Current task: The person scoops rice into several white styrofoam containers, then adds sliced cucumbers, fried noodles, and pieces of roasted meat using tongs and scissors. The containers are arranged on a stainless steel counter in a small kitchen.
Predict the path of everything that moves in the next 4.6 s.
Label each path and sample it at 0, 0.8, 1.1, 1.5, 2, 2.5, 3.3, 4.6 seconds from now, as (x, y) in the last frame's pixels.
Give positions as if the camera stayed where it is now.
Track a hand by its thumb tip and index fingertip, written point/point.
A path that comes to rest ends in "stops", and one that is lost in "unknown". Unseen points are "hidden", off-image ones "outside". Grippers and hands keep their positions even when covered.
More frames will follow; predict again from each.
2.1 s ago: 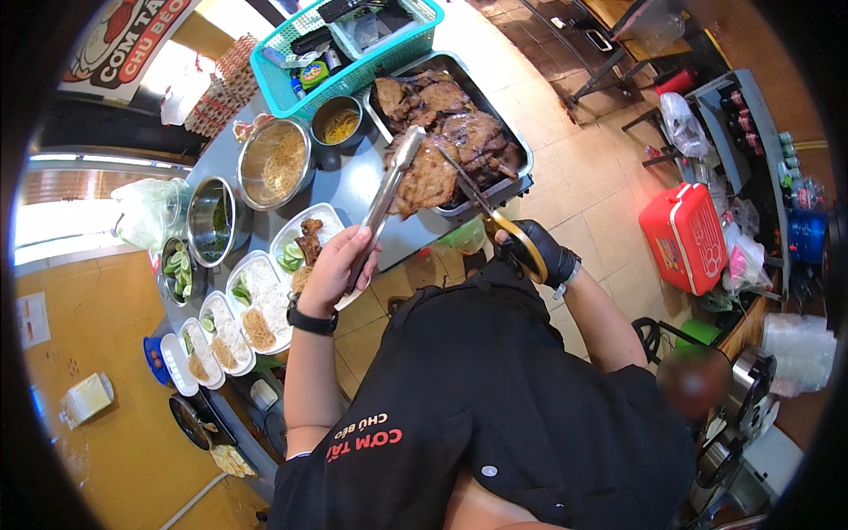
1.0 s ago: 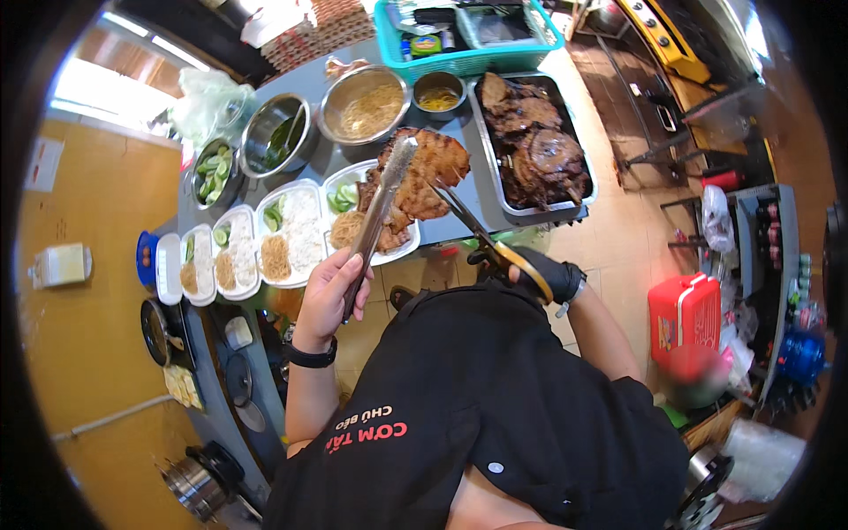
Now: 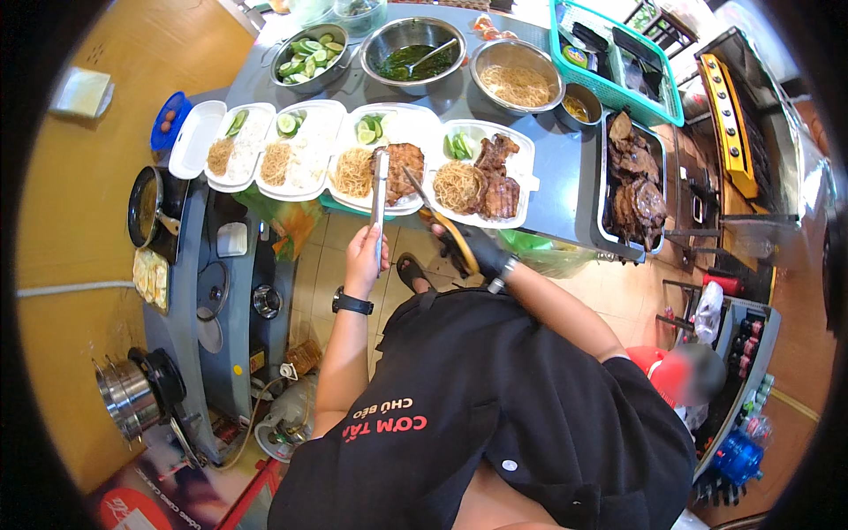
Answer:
metal tongs: (379, 201) (601, 201) (620, 189) (616, 190) (630, 173) (612, 171) (592, 212) (594, 215)
yellow-handled scissors: (435, 215) (639, 270) (648, 272) (653, 255) (692, 227) (705, 213) (640, 243) (633, 254)
golden grilled pork chop: (399, 171) (440, 172) stops
round browned pork chop: (648, 203) (648, 203) (648, 203) (647, 198) (640, 188) (657, 177) (630, 192) (630, 203)
left hand: (375, 226)/(383, 239) (578, 215)/(558, 217) (603, 198)/(580, 194) (600, 200)/(578, 196) (603, 171)/(597, 151) (589, 182)/(571, 177) (573, 223)/(560, 236) (573, 229)/(562, 243)
right hand: (440, 230)/(440, 244) (631, 287)/(615, 300) (651, 284)/(626, 301) (653, 263)/(635, 285) (700, 248)/(715, 238) (707, 238)/(720, 231) (632, 253)/(623, 273) (632, 263)/(614, 279)

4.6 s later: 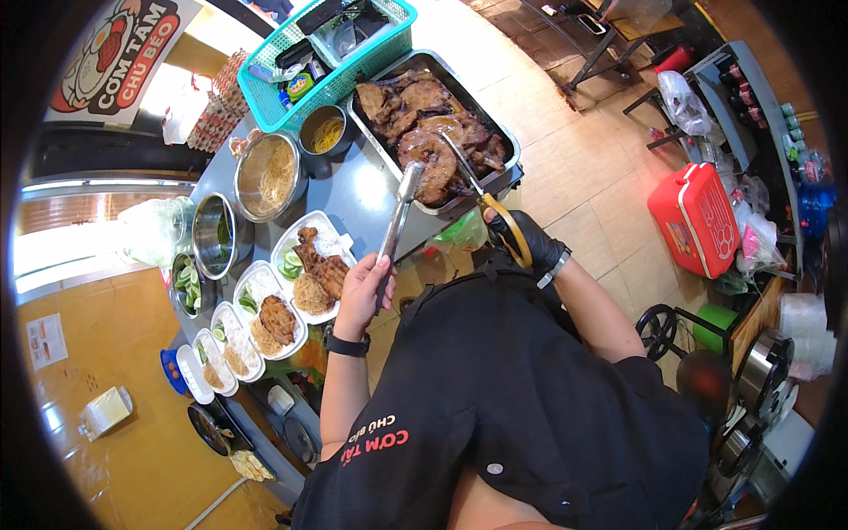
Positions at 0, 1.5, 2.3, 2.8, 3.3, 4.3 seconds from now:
metal tongs: (398, 220) (378, 225) (391, 211) (395, 219) (383, 245) (371, 253)
yellow-handled scissors: (482, 195) (476, 199) (498, 207) (471, 190) (462, 211) (467, 223)
round browned pork chop: (427, 159) (420, 166) (419, 158) (411, 176) (398, 204) (396, 214)
left hand: (384, 259)/(393, 274) (364, 256)/(382, 271) (383, 240)/(394, 258) (385, 254)/(389, 271) (369, 287)/(375, 303) (349, 293)/(355, 309)
right hand: (483, 210)/(490, 234) (495, 221)/(511, 199) (511, 234)/(534, 218) (475, 217)/(497, 216) (468, 236)/(475, 244) (471, 254)/(483, 237)

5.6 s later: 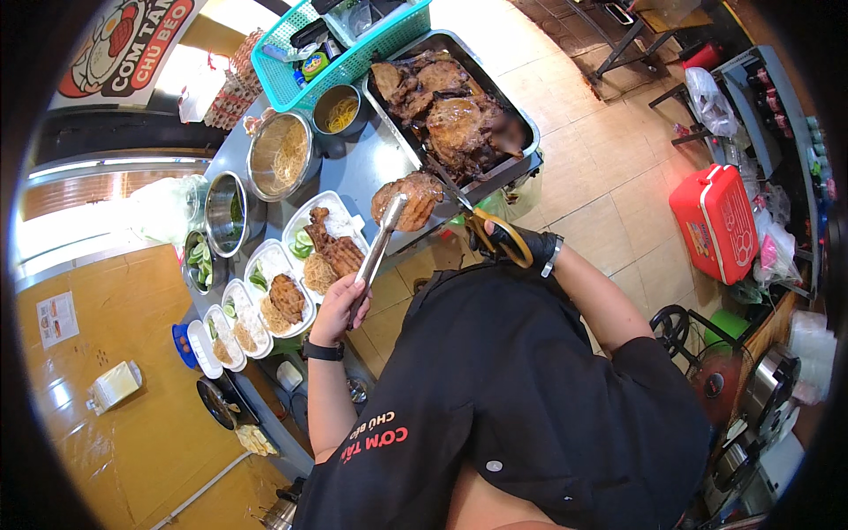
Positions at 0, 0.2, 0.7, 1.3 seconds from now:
right hand: (481, 219)/(464, 232) (477, 236)/(481, 234) (461, 210)/(452, 229) (474, 229)/(492, 198)

